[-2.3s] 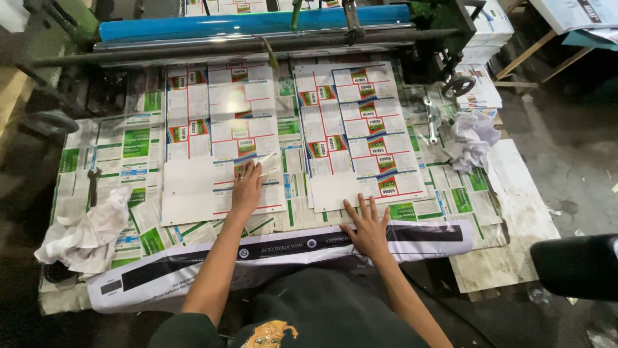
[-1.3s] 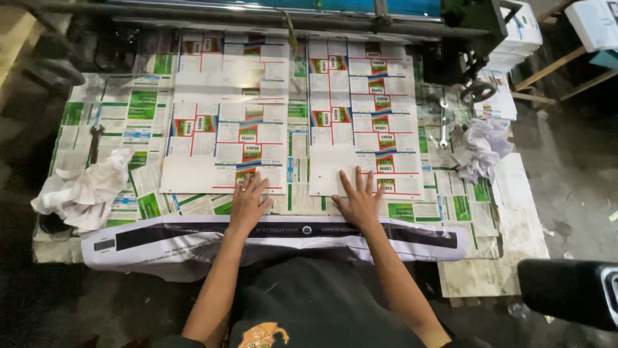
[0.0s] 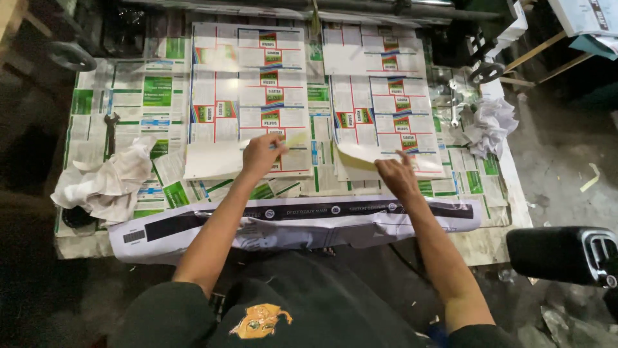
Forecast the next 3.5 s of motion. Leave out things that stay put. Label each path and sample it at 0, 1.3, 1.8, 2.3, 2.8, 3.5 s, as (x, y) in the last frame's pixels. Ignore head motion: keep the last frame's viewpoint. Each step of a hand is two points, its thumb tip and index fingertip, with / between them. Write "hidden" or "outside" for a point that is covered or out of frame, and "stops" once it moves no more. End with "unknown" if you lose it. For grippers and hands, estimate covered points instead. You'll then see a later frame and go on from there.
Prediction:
printed label sheet: (248, 102) (277, 72) (279, 56) (279, 56) hidden hidden
printed label sheet: hidden (286, 143) (286, 143) (302, 121) (298, 103) (262, 108)
printed label sheet: (384, 124) (386, 113) (378, 98) (379, 85) (378, 63) hidden
printed label sheet: hidden hidden hidden (396, 160) (387, 134) (396, 106)
left hand: (289, 158)/(280, 156) (283, 136)/(286, 119) (293, 193)/(284, 172) (281, 179)/(283, 172) (283, 177)/(280, 175) (284, 168)/(282, 157)
right hand: (382, 166)/(377, 163) (365, 207)/(370, 183) (349, 182)/(356, 156) (349, 158)/(357, 132) (361, 175)/(358, 164) (373, 172)/(369, 165)

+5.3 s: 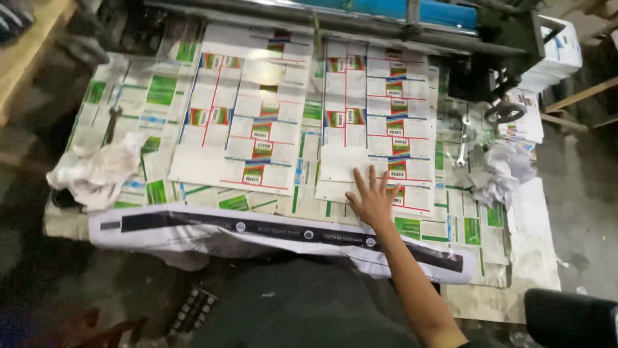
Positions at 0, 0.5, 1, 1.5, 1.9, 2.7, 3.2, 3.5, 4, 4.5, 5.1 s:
printed label sheet: (239, 124) (241, 114) (246, 117) (239, 98) (235, 98) (244, 113) (233, 102) (236, 101) (238, 98) (240, 63) hidden
printed label sheet: (377, 114) (347, 127) (339, 92) (339, 92) hidden hidden hidden hidden hidden hidden hidden
printed label sheet: hidden (364, 190) (364, 190) (360, 156) (355, 148) (368, 148) (359, 157) (355, 158) (336, 180) (357, 140) (357, 154)
left hand: (58, 193)/(48, 150) (260, 191)/(260, 170) (261, 176)/(262, 170) (263, 152)/(258, 158) (257, 155)/(256, 153) (262, 180)/(268, 171) (257, 165)/(262, 149) (260, 170)/(268, 158) (263, 162)/(262, 141) (253, 201)/(247, 177) (249, 187)/(250, 183)
right hand: (346, 195)/(356, 170) (338, 160)/(350, 136) (344, 208)/(344, 181) (350, 194)/(345, 175) (346, 194)/(344, 175) (357, 204)/(359, 205) (353, 209)/(354, 205) (361, 200)/(364, 200) (363, 201)/(357, 192) (349, 219)/(355, 197) (346, 184)/(355, 161)

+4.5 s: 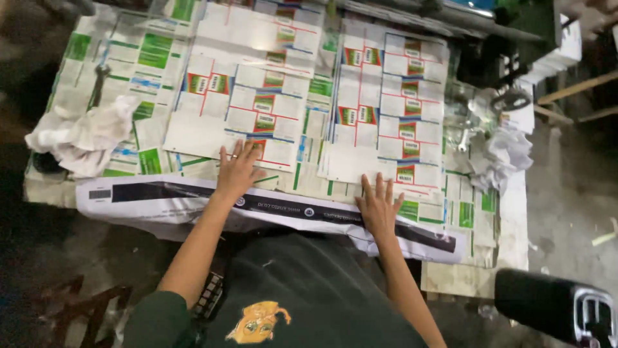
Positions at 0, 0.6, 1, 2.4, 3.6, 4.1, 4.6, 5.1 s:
printed label sheet: (241, 104) (251, 108) (250, 85) (255, 79) (254, 69) (283, 19) (283, 19) hidden
printed label sheet: hidden hidden hidden hidden (236, 146) (236, 146) (251, 94) (257, 75)
printed label sheet: (388, 111) (384, 127) (380, 107) hidden hidden hidden hidden hidden
printed label sheet: hidden hidden hidden (386, 109) (380, 126) (418, 100) (405, 91) (412, 54)
left hand: (264, 172)/(259, 146) (261, 157)/(262, 153) (264, 145)/(261, 140) (267, 155)/(272, 139) (283, 134)/(286, 114) (273, 179)/(273, 144) (266, 162)/(271, 148) (264, 132)/(269, 117)
right hand: (359, 196)/(367, 175) (358, 161)/(369, 139) (349, 190)/(355, 157) (353, 187)/(364, 165) (350, 202)/(366, 179) (348, 187)/(365, 163) (348, 171)/(364, 148) (346, 182)/(359, 144)

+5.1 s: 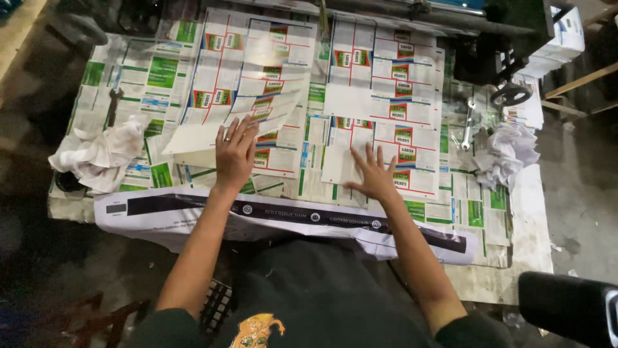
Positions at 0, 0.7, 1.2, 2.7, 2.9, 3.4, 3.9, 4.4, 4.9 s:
printed label sheet: (246, 92) (250, 97) (249, 85) (263, 26) hidden hidden hidden hidden hidden
printed label sheet: hidden hidden (222, 166) (247, 106) (248, 95) (250, 114) (247, 88) (251, 83) (256, 52)
printed label sheet: (381, 157) (387, 131) (388, 107) (386, 112) (386, 86) (373, 43) (373, 43) hidden hidden
printed label sheet: hidden hidden hidden hidden (383, 168) (381, 155) (387, 117) (388, 120) (394, 119)
left hand: (257, 146)/(261, 130) (271, 166)/(277, 153) (271, 155)/(277, 141) (266, 170)/(266, 162) (261, 150)/(264, 136) (272, 188)/(275, 172) (273, 157)/(276, 141) (277, 151)/(279, 135) (287, 165)/(281, 138)
right hand: (343, 187)/(353, 149) (353, 181)/(361, 182) (374, 158)/(375, 158) (345, 175)/(357, 151) (346, 160)/(359, 135) (351, 194)/(350, 178) (363, 179)/(362, 171) (364, 194)/(363, 181) (384, 175)/(383, 172)

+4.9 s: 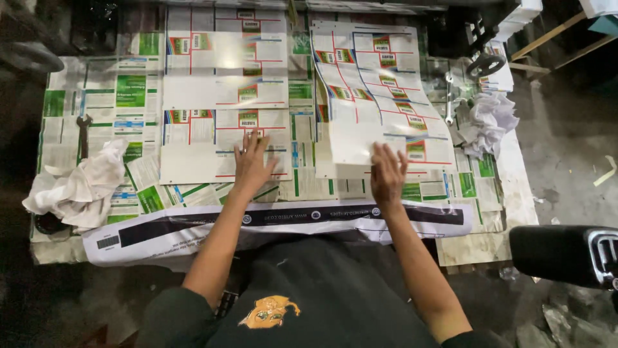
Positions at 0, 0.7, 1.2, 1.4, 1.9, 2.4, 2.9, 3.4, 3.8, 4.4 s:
printed label sheet: (224, 145) (232, 122) (233, 109) (238, 96) (235, 103) (228, 94) (230, 71) (236, 48) (236, 48) hidden
printed label sheet: hidden hidden hidden hidden hidden hidden (234, 140) (234, 140) (235, 117) (240, 97)
printed label sheet: (379, 99) (369, 107) (370, 88) (372, 46) (372, 46) (372, 46) hidden hidden hidden hidden
printed label sheet: hidden hidden hidden (374, 149) (370, 126) (369, 105) (373, 89) (371, 108) (365, 95) (362, 81)
left hand: (276, 162)/(266, 136) (266, 181)/(264, 165) (255, 166)/(257, 153) (242, 158)/(245, 141) (260, 179)/(262, 162) (261, 159)/(262, 144) (263, 135)/(262, 119) (272, 180)/(263, 156) (258, 173)/(257, 160) (257, 171)/(259, 163)
right hand: (374, 158)/(372, 155) (345, 185)/(351, 159) (337, 151)/(344, 125) (340, 165)/(348, 132) (343, 177)/(342, 157) (351, 164)/(358, 165) (377, 149)/(374, 142) (356, 194)/(358, 173) (342, 182)/(350, 155) (336, 156)/(344, 129)

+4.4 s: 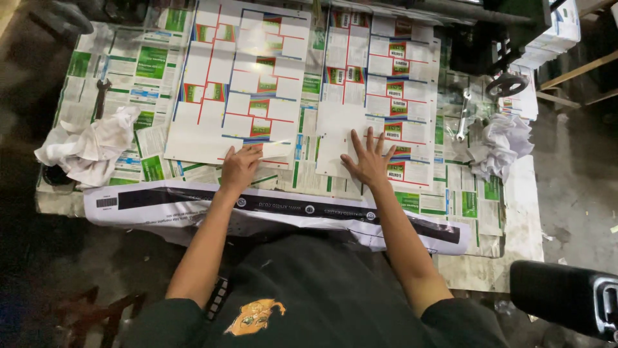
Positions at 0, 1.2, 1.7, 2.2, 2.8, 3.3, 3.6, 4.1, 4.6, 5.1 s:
printed label sheet: (239, 85) (236, 99) (230, 97) (233, 74) (257, 49) (250, 27) (250, 27) hidden hidden hidden
printed label sheet: hidden hidden hidden (223, 148) (223, 148) (231, 120) (235, 105) (236, 88) (224, 96) (259, 90)
printed label sheet: (379, 85) (383, 33) hidden hidden hidden hidden hidden hidden hidden hidden
printed label sheet: hidden (381, 114) (382, 107) (380, 108) (395, 94) (382, 118) (386, 113) (380, 99) (386, 64) (386, 64)
printed label sheet: hidden hidden hidden hidden hidden hidden hidden hidden (380, 157) (387, 128)
left hand: (259, 160)/(262, 152) (267, 170)/(269, 155) (264, 165)/(267, 149) (265, 144)/(272, 131) (273, 132)/(271, 108) (264, 181)/(265, 164) (262, 167)/(263, 160) (260, 163)/(262, 148) (251, 166)/(256, 148) (260, 163)/(266, 148)
right hand: (341, 157)/(353, 131) (338, 176)/(343, 154) (350, 165)/(354, 165) (349, 183)/(342, 173) (357, 153)/(360, 151) (341, 183)/(346, 184) (336, 185)/(334, 174) (340, 169)/(355, 146) (332, 188)/(341, 149) (348, 174)/(350, 174)

